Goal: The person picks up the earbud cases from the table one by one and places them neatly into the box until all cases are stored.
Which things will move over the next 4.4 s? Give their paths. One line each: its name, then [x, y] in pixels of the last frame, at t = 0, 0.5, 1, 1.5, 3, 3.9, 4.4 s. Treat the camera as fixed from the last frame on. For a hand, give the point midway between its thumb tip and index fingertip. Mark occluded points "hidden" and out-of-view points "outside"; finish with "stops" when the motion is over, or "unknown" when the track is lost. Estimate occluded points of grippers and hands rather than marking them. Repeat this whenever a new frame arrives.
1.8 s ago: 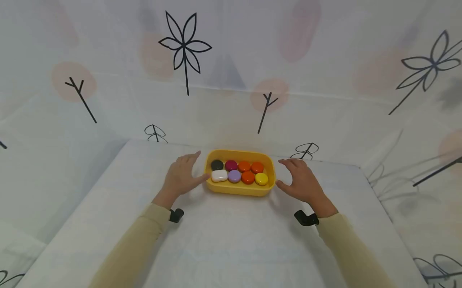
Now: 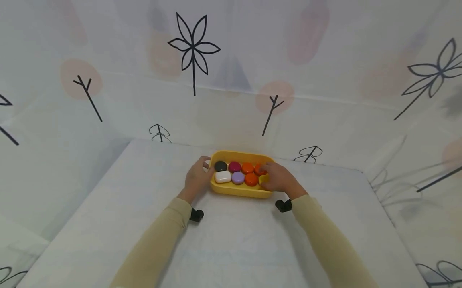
yellow round earbud case: [263, 180] [263, 180] [262, 180] [261, 181] [259, 173] [250, 183] [240, 191]
right hand: [267, 180] [268, 182] [268, 182] [267, 182] [263, 176] [253, 185] [243, 193]

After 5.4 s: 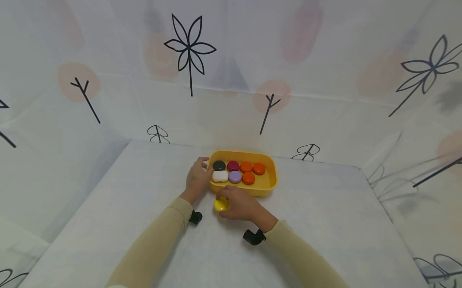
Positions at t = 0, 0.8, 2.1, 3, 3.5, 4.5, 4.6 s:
right hand: [225, 208] [224, 213] [230, 192] [248, 176] stops

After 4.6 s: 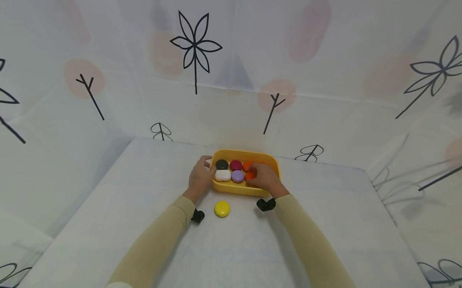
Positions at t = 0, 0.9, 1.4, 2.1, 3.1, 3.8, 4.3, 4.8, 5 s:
orange round earbud case: [250, 176] [251, 171] [250, 174] [245, 185] [239, 206] [238, 210] stops
right hand: [254, 178] [255, 174] [253, 177] [248, 186] [242, 209] [240, 213] [240, 214] [240, 207] [241, 198]

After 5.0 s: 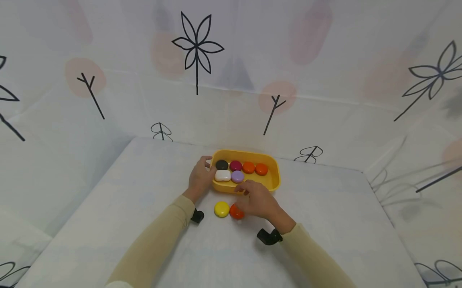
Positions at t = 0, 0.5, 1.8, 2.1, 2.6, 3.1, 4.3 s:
right hand: [242, 198] [244, 179] [241, 178] [241, 178] [240, 176] [240, 175] [248, 178]

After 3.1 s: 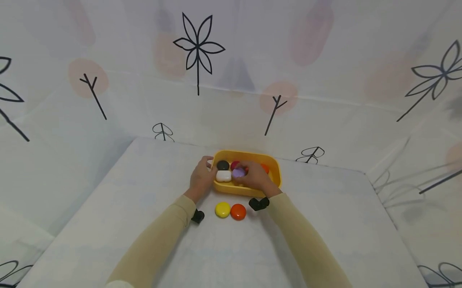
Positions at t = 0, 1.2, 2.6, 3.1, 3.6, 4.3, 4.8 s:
lavender round earbud case: [238, 173] [244, 175] [251, 207] [254, 210] stops
right hand: [241, 175] [249, 179] [256, 210] [258, 214] [257, 216] [258, 212] [265, 191]

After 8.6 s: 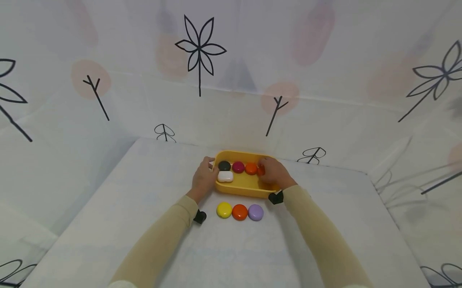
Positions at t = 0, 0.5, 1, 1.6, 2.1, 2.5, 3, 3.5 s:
orange round earbud case: [261, 170] [260, 170] [260, 168] [260, 168] [263, 172] [266, 178] [270, 186] [274, 196]
right hand: [265, 173] [264, 173] [263, 171] [263, 171] [265, 174] [269, 180] [272, 188] [277, 199]

